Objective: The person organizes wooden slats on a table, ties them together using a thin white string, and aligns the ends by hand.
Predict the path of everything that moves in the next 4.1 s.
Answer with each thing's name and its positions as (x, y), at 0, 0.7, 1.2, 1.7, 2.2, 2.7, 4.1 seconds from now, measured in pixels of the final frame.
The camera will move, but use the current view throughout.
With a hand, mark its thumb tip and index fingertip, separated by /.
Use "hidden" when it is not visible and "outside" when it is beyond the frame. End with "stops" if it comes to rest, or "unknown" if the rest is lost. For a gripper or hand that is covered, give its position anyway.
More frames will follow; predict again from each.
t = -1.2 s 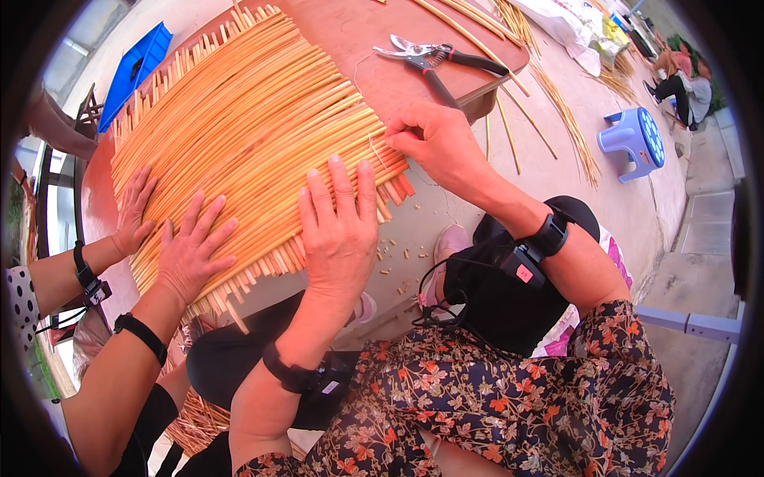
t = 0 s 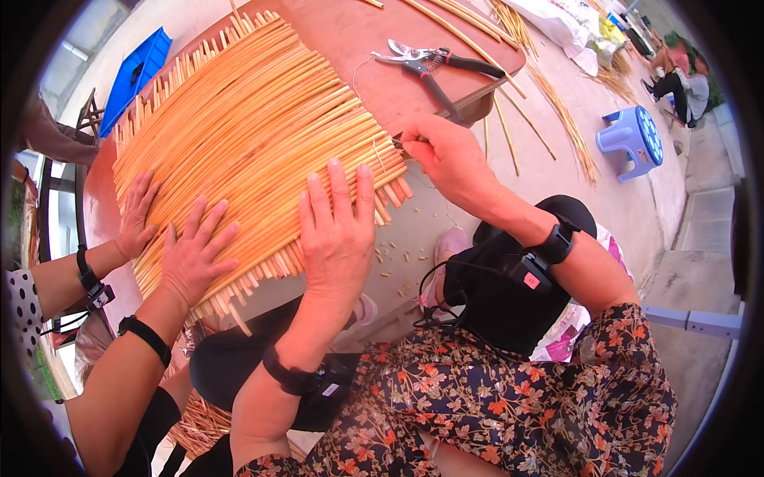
thin white string: (378, 151) (404, 137) (399, 147) (405, 148) (403, 147) (396, 151) (392, 153)
left hand: (351, 207)/(360, 166) (389, 132)/(391, 126) (383, 153)/(384, 146) (388, 158)/(392, 146) (391, 160)/(392, 149) (387, 147)/(379, 144) (390, 135)/(397, 125)
right hand: (410, 138)/(413, 132) (452, 127)/(441, 121) (439, 153)/(435, 150) (438, 161)/(434, 159) (445, 151)/(444, 154) (436, 129)/(429, 130) (426, 145)/(419, 147)

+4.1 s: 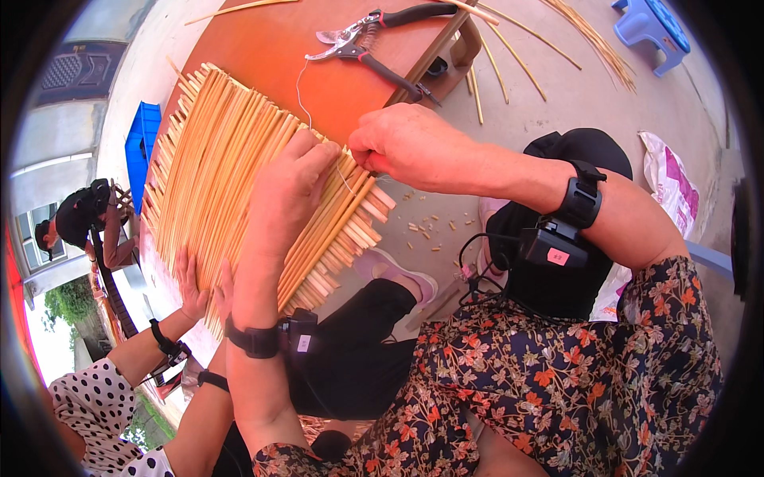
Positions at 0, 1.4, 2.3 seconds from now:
thin white string: (344, 176) (365, 156) (365, 156)
left hand: (331, 163)/(334, 151) (367, 239)/(336, 187) unknown
right hand: (371, 156)/(368, 159) (386, 168)/(382, 168) (399, 179)/(394, 179)

